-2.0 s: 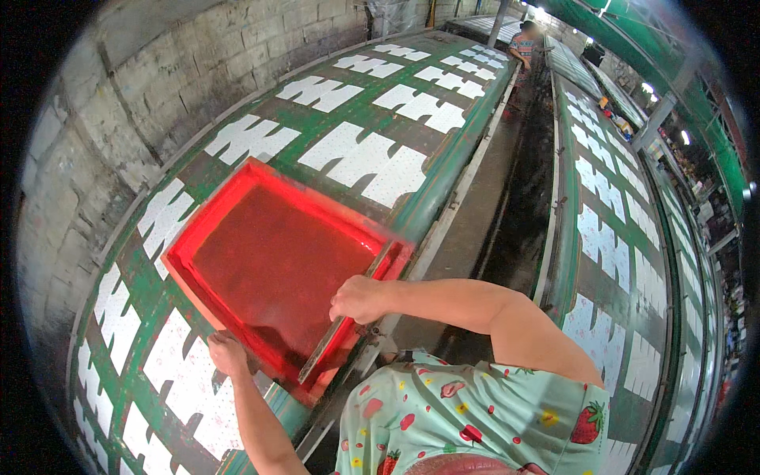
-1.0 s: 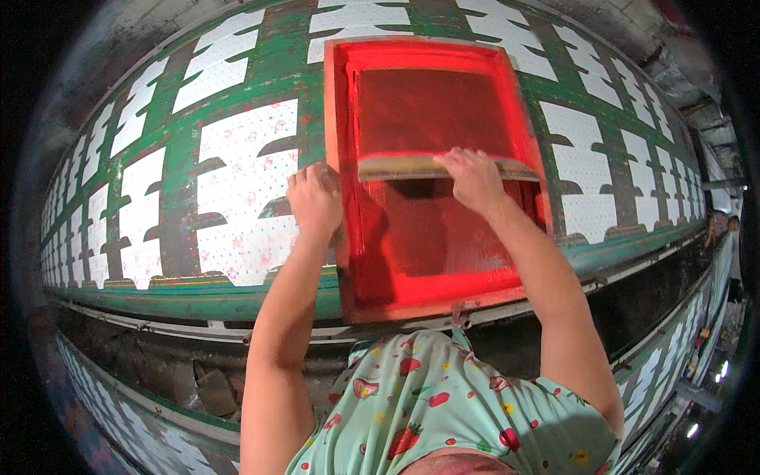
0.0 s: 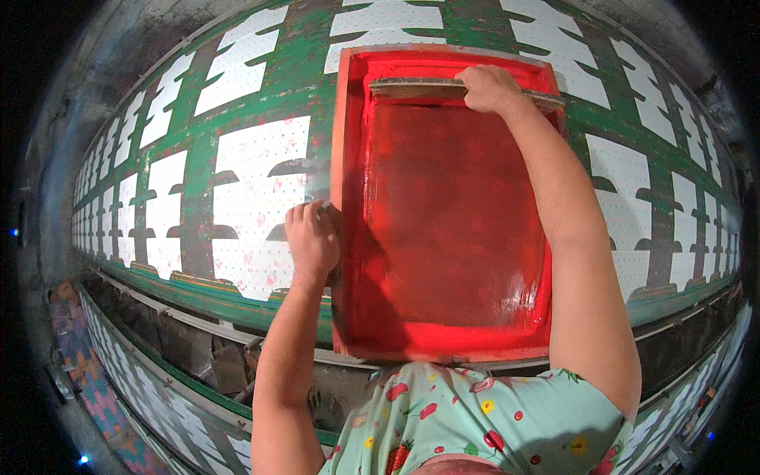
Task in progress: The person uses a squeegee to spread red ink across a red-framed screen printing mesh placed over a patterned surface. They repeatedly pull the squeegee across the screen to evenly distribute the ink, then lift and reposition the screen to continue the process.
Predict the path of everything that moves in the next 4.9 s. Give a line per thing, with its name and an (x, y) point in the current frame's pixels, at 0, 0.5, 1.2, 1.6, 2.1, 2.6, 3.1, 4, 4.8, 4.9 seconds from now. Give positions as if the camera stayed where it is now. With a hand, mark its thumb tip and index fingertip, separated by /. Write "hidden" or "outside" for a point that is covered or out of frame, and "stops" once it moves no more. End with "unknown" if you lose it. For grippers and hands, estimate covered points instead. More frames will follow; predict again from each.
red screen printing frame: (449, 202) (454, 215) (460, 213) (475, 225) (471, 212) (470, 210) (525, 210) (624, 224) (595, 214) (600, 210)
wooden squeegee: (467, 91) (469, 240) (452, 337) (446, 328) (440, 326) (444, 334) (497, 327) (601, 322) (607, 311) (605, 305)
left hand: (323, 215)/(321, 202) (331, 203)/(330, 193) (331, 202)/(330, 203) (305, 201)/(300, 201) (318, 229)/(314, 230) (329, 241)/(322, 235) (371, 231)/(361, 225) (542, 251)/(533, 247) (539, 236)/(509, 221) (542, 232)/(511, 215)
right hand: (474, 94)/(463, 88) (477, 246)/(460, 235) (430, 363)/(442, 334) (538, 347)/(545, 336) (545, 309)/(559, 287) (550, 294)/(560, 271) (597, 284)/(601, 265) (652, 284)/(656, 272) (603, 318)/(603, 308) (601, 309)/(601, 303)

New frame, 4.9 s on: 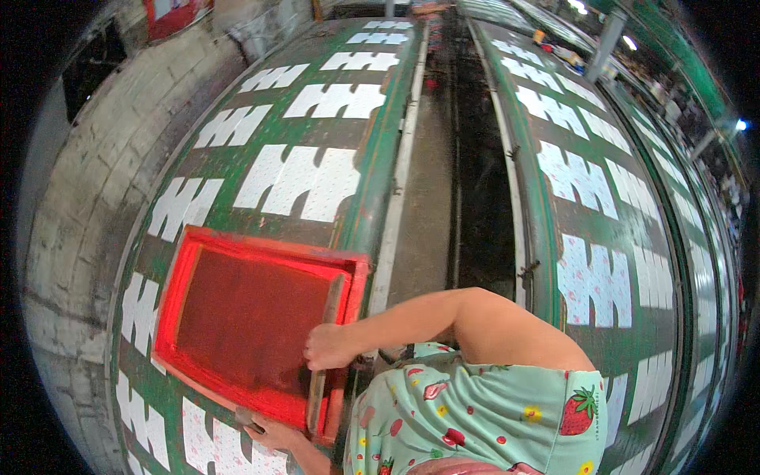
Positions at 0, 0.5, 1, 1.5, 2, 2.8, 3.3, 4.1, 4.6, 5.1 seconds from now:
red screen printing frame: (255, 327) (256, 323) (252, 331) (248, 331) (243, 329) (257, 332) (263, 325) (260, 318) (257, 319) (255, 287)
wooden squeegee: (324, 354) (329, 356) (297, 344) (204, 303) (182, 289) (296, 334) (339, 354) (342, 357) (348, 356) (341, 322)
left hand: (251, 414)/(246, 424) (243, 420)/(239, 418) (265, 424)/(256, 422) (269, 425)/(261, 428) (268, 423)/(261, 431) (258, 424)/(254, 423) (261, 408)/(250, 423) (264, 424)/(257, 424) (270, 422)/(271, 427) (257, 396)/(253, 398)
right hand: (325, 362)/(322, 358) (334, 365)/(330, 363) (297, 352)/(291, 353) (205, 302)/(199, 310) (181, 287)/(178, 291) (300, 334)/(295, 339) (365, 374)/(331, 361) (352, 265)/(333, 253) (337, 262)/(313, 248) (328, 223)/(303, 212)

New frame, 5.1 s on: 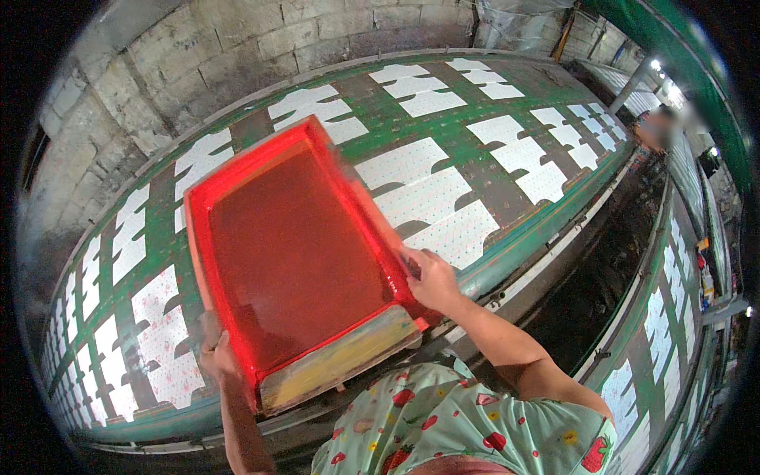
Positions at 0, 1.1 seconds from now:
red screen printing frame: (303, 261) (432, 197)
wooden squeegee: (341, 359) (477, 284)
left hand: (225, 331)/(221, 327) (361, 272)/(350, 277)
right hand: (414, 275)/(403, 246) (517, 222)/(513, 201)

